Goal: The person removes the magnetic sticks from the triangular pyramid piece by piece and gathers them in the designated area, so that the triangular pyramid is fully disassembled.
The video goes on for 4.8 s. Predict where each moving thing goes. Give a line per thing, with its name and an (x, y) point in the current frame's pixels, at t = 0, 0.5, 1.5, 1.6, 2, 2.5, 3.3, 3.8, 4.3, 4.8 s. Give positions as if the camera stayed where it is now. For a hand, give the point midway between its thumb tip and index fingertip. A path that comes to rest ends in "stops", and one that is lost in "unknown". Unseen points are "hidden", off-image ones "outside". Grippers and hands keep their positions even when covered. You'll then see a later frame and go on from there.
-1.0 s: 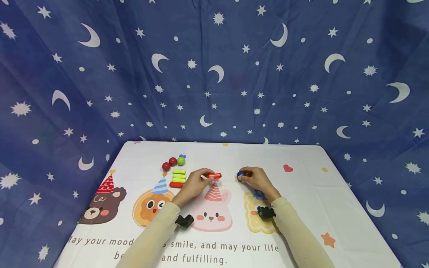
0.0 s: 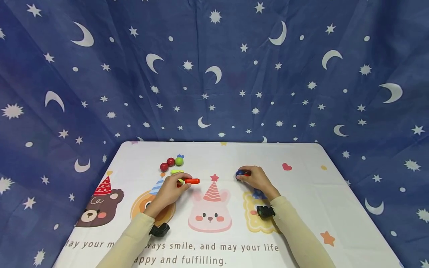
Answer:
red magnetic stick: (192, 181) (182, 185) (175, 188) stops
left hand: (191, 181) (181, 185) (173, 188) (173, 189) (172, 189) (176, 182) (209, 174) (225, 172) (237, 174) (241, 176)
right hand: (237, 173) (237, 173) (237, 173) (237, 173) (237, 173) (237, 173) (243, 175) stops

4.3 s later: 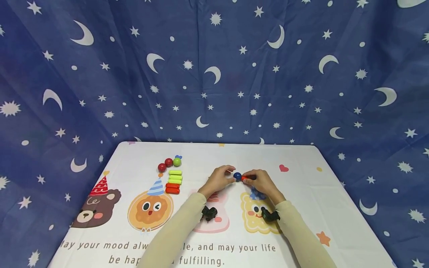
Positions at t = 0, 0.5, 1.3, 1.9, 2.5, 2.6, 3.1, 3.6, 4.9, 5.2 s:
blue magnetic ball: (237, 176) (237, 176) (236, 175) (227, 172) (213, 169) (211, 168) (198, 168) (184, 168) (152, 169) (153, 170)
left hand: (235, 174) (239, 176) (237, 174) (228, 171) (214, 168) (212, 168) (199, 167) (185, 167) (152, 169) (153, 169)

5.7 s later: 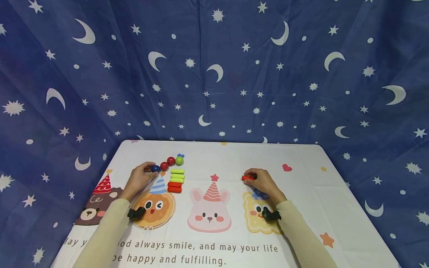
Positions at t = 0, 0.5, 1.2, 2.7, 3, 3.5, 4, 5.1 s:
red magnetic stick: (247, 178) (248, 178) (243, 180) (228, 182) (227, 182) (226, 182) (222, 182) (193, 182)
left hand: (156, 168) (153, 168) (166, 167) (219, 178) (221, 180) (223, 182) (218, 182) (190, 184)
right hand: (243, 178) (246, 179) (243, 181) (227, 182) (227, 182) (229, 183) (232, 181) (237, 179)

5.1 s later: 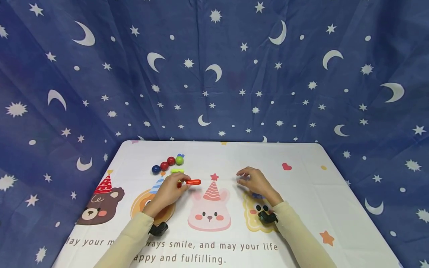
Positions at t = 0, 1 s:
red magnetic stick: (193, 182) (176, 192)
left hand: (190, 183) (172, 192)

